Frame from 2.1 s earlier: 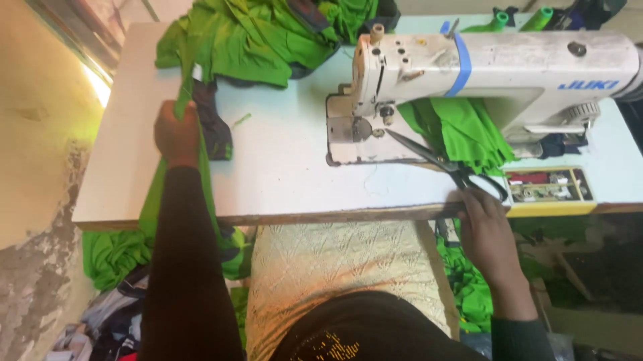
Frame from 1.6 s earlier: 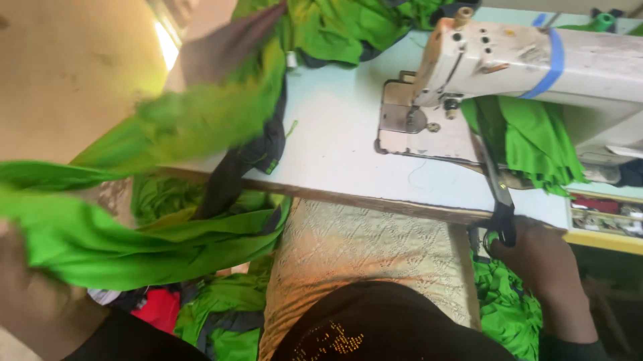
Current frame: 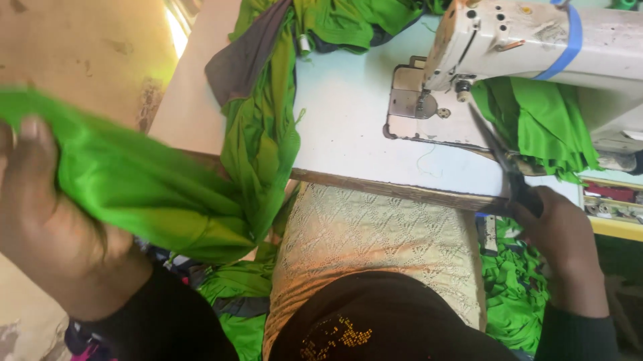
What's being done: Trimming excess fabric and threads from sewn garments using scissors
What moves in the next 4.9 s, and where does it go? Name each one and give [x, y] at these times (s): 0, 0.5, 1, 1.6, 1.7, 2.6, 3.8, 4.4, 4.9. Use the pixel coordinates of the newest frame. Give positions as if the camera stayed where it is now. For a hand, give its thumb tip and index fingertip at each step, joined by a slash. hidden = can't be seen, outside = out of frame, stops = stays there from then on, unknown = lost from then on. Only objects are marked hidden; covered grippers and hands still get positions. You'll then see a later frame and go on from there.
black-handled scissors: [510, 170] [533, 160] stops
green and gray striped shorts: [161, 196] [207, 151] [397, 117] [393, 182] [393, 186] [393, 195] [391, 189] [396, 205] [384, 186]
green and gray shorts: [256, 100] [284, 75] [331, 32] [235, 89] [232, 79] stops
right hand: [513, 206]/[523, 199] [332, 234]/[322, 174] [506, 185]/[524, 157] [419, 237]/[420, 220] [446, 228]/[442, 216] [455, 191]/[462, 185] [437, 190]/[422, 186] [420, 202]/[427, 201] [463, 190]/[453, 183]

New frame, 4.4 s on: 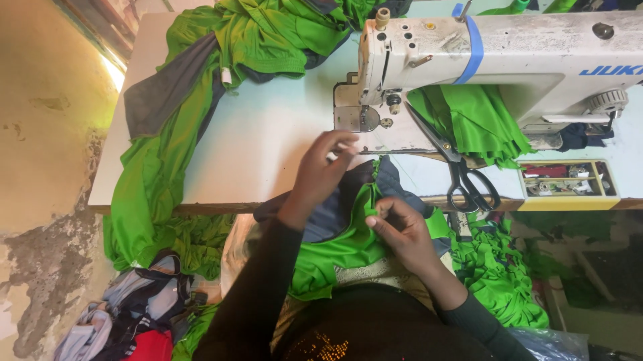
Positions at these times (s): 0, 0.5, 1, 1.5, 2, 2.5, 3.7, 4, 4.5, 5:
black-handled scissors: [455, 162] [455, 162] [455, 162] [455, 162] [455, 162] [455, 162] [455, 162] [455, 162] [455, 162] [451, 192]
green and gray striped shorts: [347, 226] [318, 219] [215, 275] [354, 252] [347, 263] [334, 266] [319, 227] [334, 213] [313, 203] [315, 201]
left hand: [357, 148]/[357, 135] [283, 155]/[298, 145] [200, 163]/[169, 160] [332, 152]/[343, 176] [338, 235]/[354, 225] [299, 232]/[312, 230] [263, 131]/[279, 134] [343, 137]/[341, 134] [389, 217]/[389, 207] [378, 210]/[394, 205]
right hand: [368, 219]/[374, 216] [390, 210]/[382, 204] [367, 216]/[362, 211] [443, 225]/[432, 220] [432, 210]/[424, 204] [427, 212]/[414, 204] [394, 242]/[388, 245] [389, 209]/[393, 218] [403, 207]/[390, 207] [458, 238]/[459, 222]

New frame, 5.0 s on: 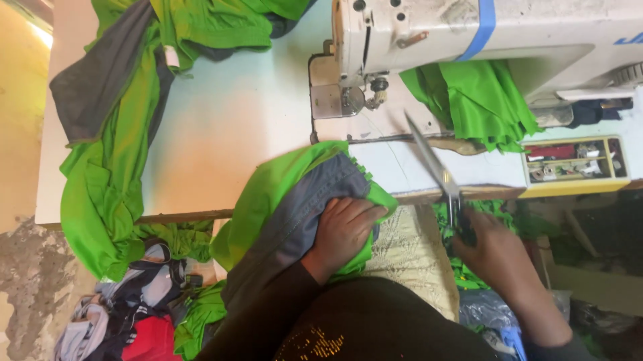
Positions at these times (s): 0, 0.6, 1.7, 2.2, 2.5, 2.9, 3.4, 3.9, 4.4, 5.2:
black-handled scissors: [450, 191] [437, 234] [398, 225] [451, 231] [448, 164] [470, 151] stops
green and gray striped shorts: [296, 211] [292, 207] [297, 213] [297, 216] [297, 222] [301, 233] [256, 279] [336, 200] [316, 198] [277, 200]
green fabric strip: hidden hidden hidden hidden hidden hidden hidden hidden [494, 102] [408, 247]
left hand: [368, 216]/[386, 212] [371, 213]/[386, 215] [368, 237]/[388, 237] [386, 244]/[392, 226] [345, 245]/[354, 230] [268, 238]/[274, 222] unknown
right hand: [456, 241]/[457, 222] [445, 281]/[461, 233] [389, 254]/[395, 247] [434, 261]/[430, 261] [442, 201]/[461, 194] [393, 174]/[394, 153] [324, 312]/[338, 315] [484, 249]/[480, 241] [528, 120]/[522, 111] [456, 191]/[454, 171]

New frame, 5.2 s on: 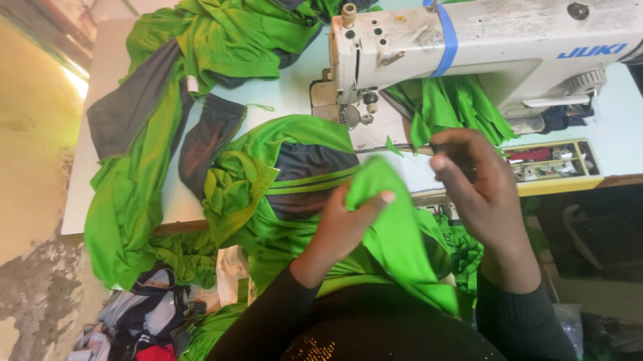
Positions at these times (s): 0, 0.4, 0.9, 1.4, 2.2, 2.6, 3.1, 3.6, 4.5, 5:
green and gray striped shorts: [291, 201] [291, 201] [291, 201] [291, 201] [288, 190] [296, 187] [298, 191] [294, 191] [285, 190] [294, 207]
green fabric strip: [397, 226] [366, 229] [364, 252] [324, 232] [340, 184] [344, 183] [343, 179] [344, 179] [337, 162] [321, 195]
left hand: [391, 197]/[388, 181] [341, 176]/[340, 170] [344, 278]/[374, 187] [311, 214]/[313, 202] [331, 132]/[331, 126] [350, 146]/[340, 125] [350, 134]/[339, 112] [350, 135]/[338, 112] [359, 199]/[366, 177] [295, 258]/[298, 235]
right hand: [429, 168]/[427, 153] [366, 226]/[366, 222] [368, 226]/[359, 227] [324, 238]/[314, 191] [361, 221]/[356, 228] [376, 201]/[371, 210] [521, 106]/[526, 90] [510, 122]/[503, 113] [374, 205]/[378, 191] [418, 256]/[421, 264]

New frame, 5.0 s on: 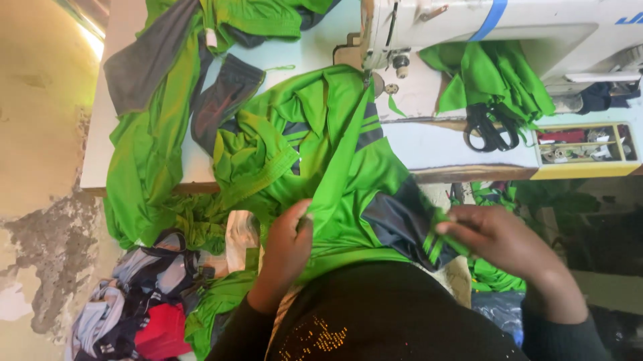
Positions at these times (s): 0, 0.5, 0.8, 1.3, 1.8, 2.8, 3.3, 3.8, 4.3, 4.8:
green and gray striped shorts: [311, 170] [282, 167] [279, 166] [298, 157] [258, 55] [300, 114] [298, 131] [286, 119] [314, 101] [306, 96]
green fabric strip: [340, 160] [348, 159] [344, 155] [335, 139] [323, 74] [361, 138] [373, 137] [365, 143] [372, 124] [364, 128]
left hand: [310, 221]/[314, 199] [351, 226]/[356, 219] [356, 240]/[356, 230] [301, 193]/[296, 193] [282, 113]/[279, 119] [359, 212]/[362, 216] [410, 229]/[404, 227] [377, 152]/[379, 122] [369, 105]/[372, 84] [350, 90]/[350, 78]
right hand: [437, 227]/[438, 236] [354, 247]/[363, 262] [361, 243]/[358, 249] [378, 261]/[377, 207] [313, 168]/[303, 152] [372, 165]/[359, 160] [390, 228]/[389, 218] [384, 204]/[377, 197] [394, 159]/[386, 144] [395, 159]/[386, 141]

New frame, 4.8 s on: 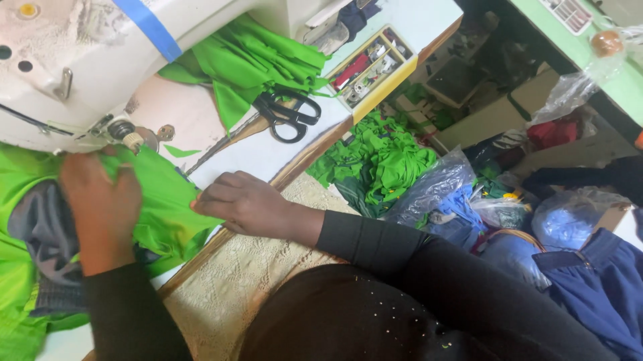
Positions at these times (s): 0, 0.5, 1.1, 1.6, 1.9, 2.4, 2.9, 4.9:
green and gray striped shorts: [55, 231] [10, 256] [2, 257] outside outside outside outside outside
green fabric strip: [166, 201] [151, 202] [108, 190] [77, 200] [109, 186] [110, 179] [97, 169] [19, 117]
left hand: [119, 168]/[104, 157] [99, 178]/[90, 162] [200, 245]/[192, 235] [119, 251]/[123, 243] [198, 236]/[203, 231] [197, 234]/[201, 229] [176, 215]/[181, 211] [95, 147]/[76, 145]
right hand: [221, 208]/[194, 206] [205, 229]/[189, 211] [213, 238]/[203, 234] [213, 242]/[213, 239] [224, 240]/[221, 237] [225, 239]/[217, 228] [220, 231]/[211, 222] unknown

